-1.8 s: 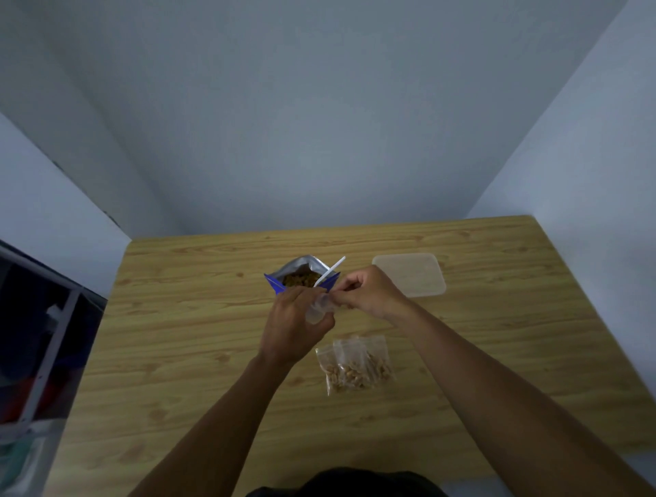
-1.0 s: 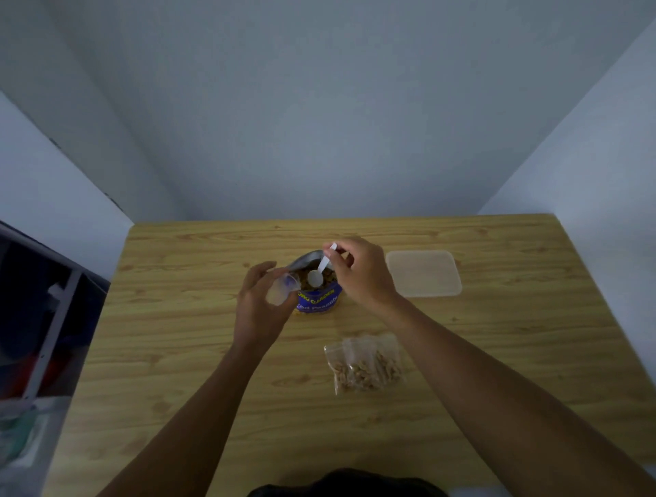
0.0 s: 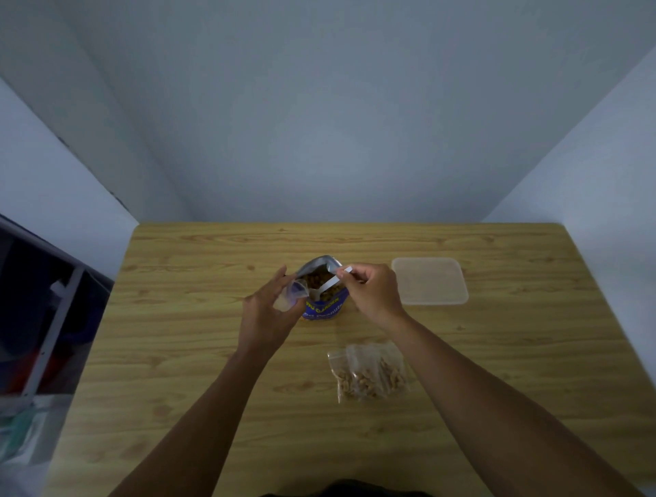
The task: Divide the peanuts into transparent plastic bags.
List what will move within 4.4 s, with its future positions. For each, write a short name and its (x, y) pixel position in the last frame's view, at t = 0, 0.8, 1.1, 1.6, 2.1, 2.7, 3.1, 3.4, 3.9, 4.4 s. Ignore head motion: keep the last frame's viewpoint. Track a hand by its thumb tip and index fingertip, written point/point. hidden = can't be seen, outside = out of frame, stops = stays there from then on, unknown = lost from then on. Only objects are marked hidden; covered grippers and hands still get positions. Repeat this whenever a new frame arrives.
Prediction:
white plastic spoon: (330, 283) (335, 280) (347, 276) (361, 253) (353, 250) (340, 256) (340, 250) (341, 244) (351, 240) (352, 244)
small transparent plastic bag: (291, 295) (284, 294) (286, 287) (306, 279) (314, 277) (318, 287) (316, 281) (315, 275) (319, 281) (323, 289)
left hand: (305, 302)/(301, 274) (301, 300)/(292, 277) (299, 289)/(291, 266) (316, 288)/(320, 267) (329, 284)/(334, 262) (332, 282)/(309, 240) (323, 289)/(318, 263) (322, 276)/(323, 272) (342, 295)/(339, 273) (316, 260)/(349, 289)
right hand: (340, 270)/(342, 283) (362, 267)/(359, 269) (375, 267)/(373, 270) (392, 244)/(389, 246) (375, 232)/(370, 236) (352, 239)/(348, 242) (354, 232)/(347, 233) (357, 225)/(349, 224) (369, 219)/(362, 218) (371, 220)/(363, 220)

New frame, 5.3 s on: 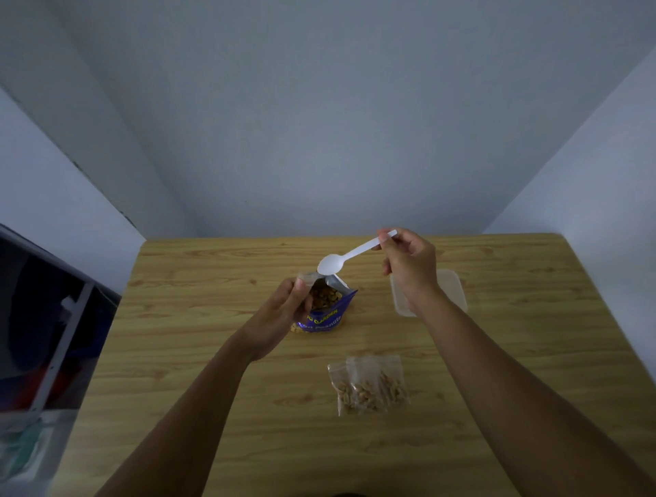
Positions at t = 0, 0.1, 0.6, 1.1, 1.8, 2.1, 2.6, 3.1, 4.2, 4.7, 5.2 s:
white plastic spoon: (355, 252) (353, 262) (327, 293) (330, 297) (331, 295) (340, 288) (349, 258) (324, 265) (337, 294) stops
small transparent plastic bag: (305, 290) (302, 289) (292, 290) (286, 293) (285, 293) (283, 294) (295, 291) (306, 285) (341, 371) (329, 394) (323, 394)
left hand: (306, 279)/(312, 291) (306, 287)/(307, 284) (299, 306)/(289, 283) (295, 301)/(282, 283) (295, 298)/(284, 279) (300, 298)/(288, 279) (314, 293)/(302, 273) (320, 283)/(315, 272) (329, 356)/(329, 356) (318, 383)/(319, 383) (279, 295)/(274, 284)
right hand: (383, 232)/(378, 236) (378, 242)/(374, 246) (339, 283)/(336, 281) (342, 281)/(339, 284) (351, 278)/(347, 283) (365, 277)/(363, 281) (374, 241)/(372, 245) (332, 254)/(326, 254) (339, 364)/(343, 361) (348, 360)/(350, 355) (351, 271)/(353, 269)

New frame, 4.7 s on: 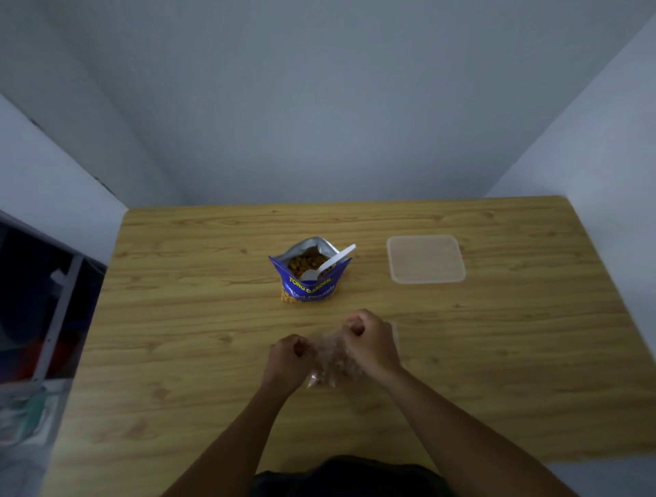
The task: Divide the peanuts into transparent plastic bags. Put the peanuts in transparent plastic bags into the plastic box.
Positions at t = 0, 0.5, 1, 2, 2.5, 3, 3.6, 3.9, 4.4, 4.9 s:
white plastic spoon: (330, 262) (327, 264) (352, 253) (358, 277) (359, 271) stops
blue peanut pouch: (310, 272) (310, 272) (312, 273) (309, 268) (308, 269) (316, 278) (317, 282) (316, 281) (317, 282) (321, 282)
left hand: (313, 350)/(314, 350) (269, 263)/(264, 252) (280, 258)/(280, 250) (268, 272)/(279, 253) (284, 280)/(283, 252) (282, 270)/(285, 268) (302, 273)/(305, 275) (300, 274)/(305, 277) (294, 272)/(302, 269) (357, 325)/(356, 325)
right hand: (343, 328)/(345, 323) (345, 237)/(346, 234) (382, 238)/(377, 226) (380, 297)/(383, 290) (338, 276)/(337, 247) (353, 269)/(350, 273) (339, 279)/(330, 272) (327, 271)/(320, 266) (329, 274)/(325, 268) (399, 331)/(401, 333)

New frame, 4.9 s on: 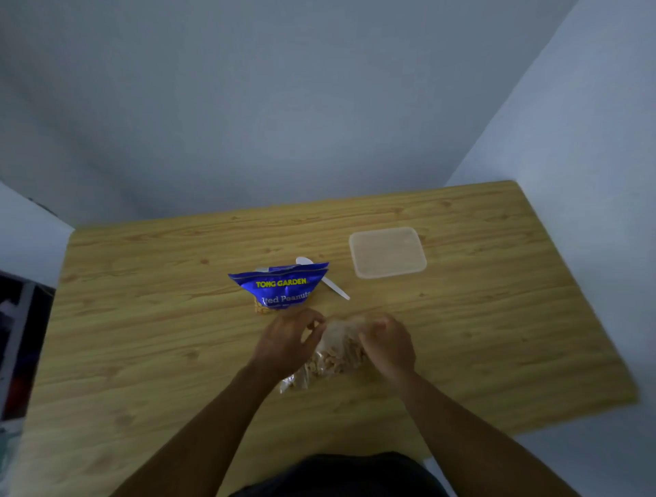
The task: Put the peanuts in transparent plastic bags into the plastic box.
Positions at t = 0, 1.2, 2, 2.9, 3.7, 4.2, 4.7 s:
small transparent plastic bag: (356, 341) (359, 303) (371, 308) (389, 336) (410, 347) stops
small transparent plastic bag: (333, 350) (333, 350) (333, 350) (333, 350) (331, 346) (339, 325) (354, 315)
left hand: (322, 325)/(322, 324) (337, 288)/(337, 287) (346, 291)/(346, 294) (314, 331)/(309, 328) (317, 331)/(317, 331) (330, 312)/(328, 317) (338, 306)/(341, 311)
right hand: (367, 326)/(370, 327) (351, 288)/(353, 286) (357, 292)/(366, 293) (387, 328)/(386, 325) (334, 331)/(335, 332) (339, 311)/(340, 312) (355, 303)/(364, 304)

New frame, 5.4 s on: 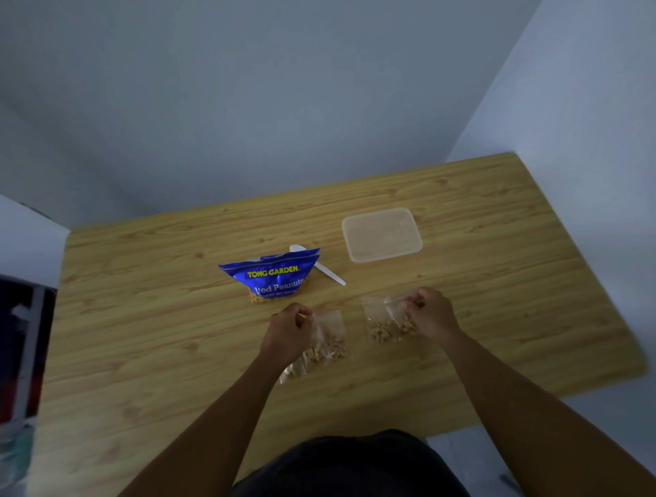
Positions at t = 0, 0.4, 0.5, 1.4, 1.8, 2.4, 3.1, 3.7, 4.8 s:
small transparent plastic bag: (333, 337) (333, 337) (325, 335) (338, 320) (331, 294) (332, 291) (345, 307) (358, 318) (354, 328)
left hand: (309, 317)/(311, 315) (309, 327)/(312, 326) (309, 327)/(312, 328) (315, 334)/(315, 338) (314, 281)/(318, 280) (326, 281)/(326, 281) (331, 290)/(334, 293) (325, 299)/(328, 299) (289, 345)/(286, 332)
right hand: (405, 306)/(405, 305) (350, 312)/(352, 314) (337, 319)/(342, 321) (346, 318)/(349, 325) (335, 296)/(341, 293) (333, 280)/(334, 279) (346, 288)/(362, 296) (362, 306)/(359, 302) (320, 326)/(324, 330)

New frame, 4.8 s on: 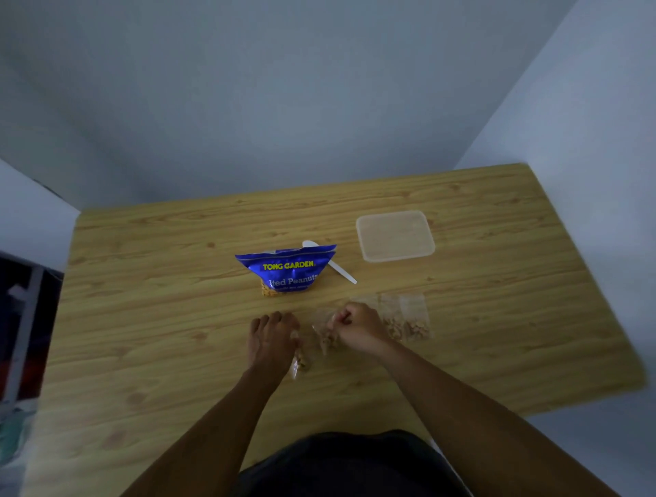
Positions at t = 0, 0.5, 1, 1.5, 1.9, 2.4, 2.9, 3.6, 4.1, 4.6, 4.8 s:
small transparent plastic bag: (297, 361) (297, 361) (297, 361) (297, 361) (297, 361) (297, 361) (301, 351) (341, 323) (354, 321) (380, 320) (376, 321)
small transparent plastic bag: (327, 334) (347, 317) (357, 306) (357, 295) (359, 293) (374, 316) (394, 321) hidden hidden hidden hidden
left hand: (300, 339)/(296, 326) (326, 287)/(332, 301) (336, 290)/(339, 291) (344, 285)/(345, 287) (343, 283)/(345, 287) (335, 294)/(338, 301) (294, 334)/(288, 329) (329, 312)/(328, 313) (343, 314)/(344, 319) (369, 308)/(369, 310) (363, 306)/(363, 306)
right hand: (332, 322)/(336, 326) (349, 305)/(356, 307) (347, 301)/(359, 284) (352, 285)/(355, 287) (357, 284)/(367, 284) (374, 304)/(375, 297) (396, 305)/(403, 293) (341, 314)/(341, 314) (357, 312)/(362, 320) (388, 304)/(387, 305) (383, 305)/(385, 301)

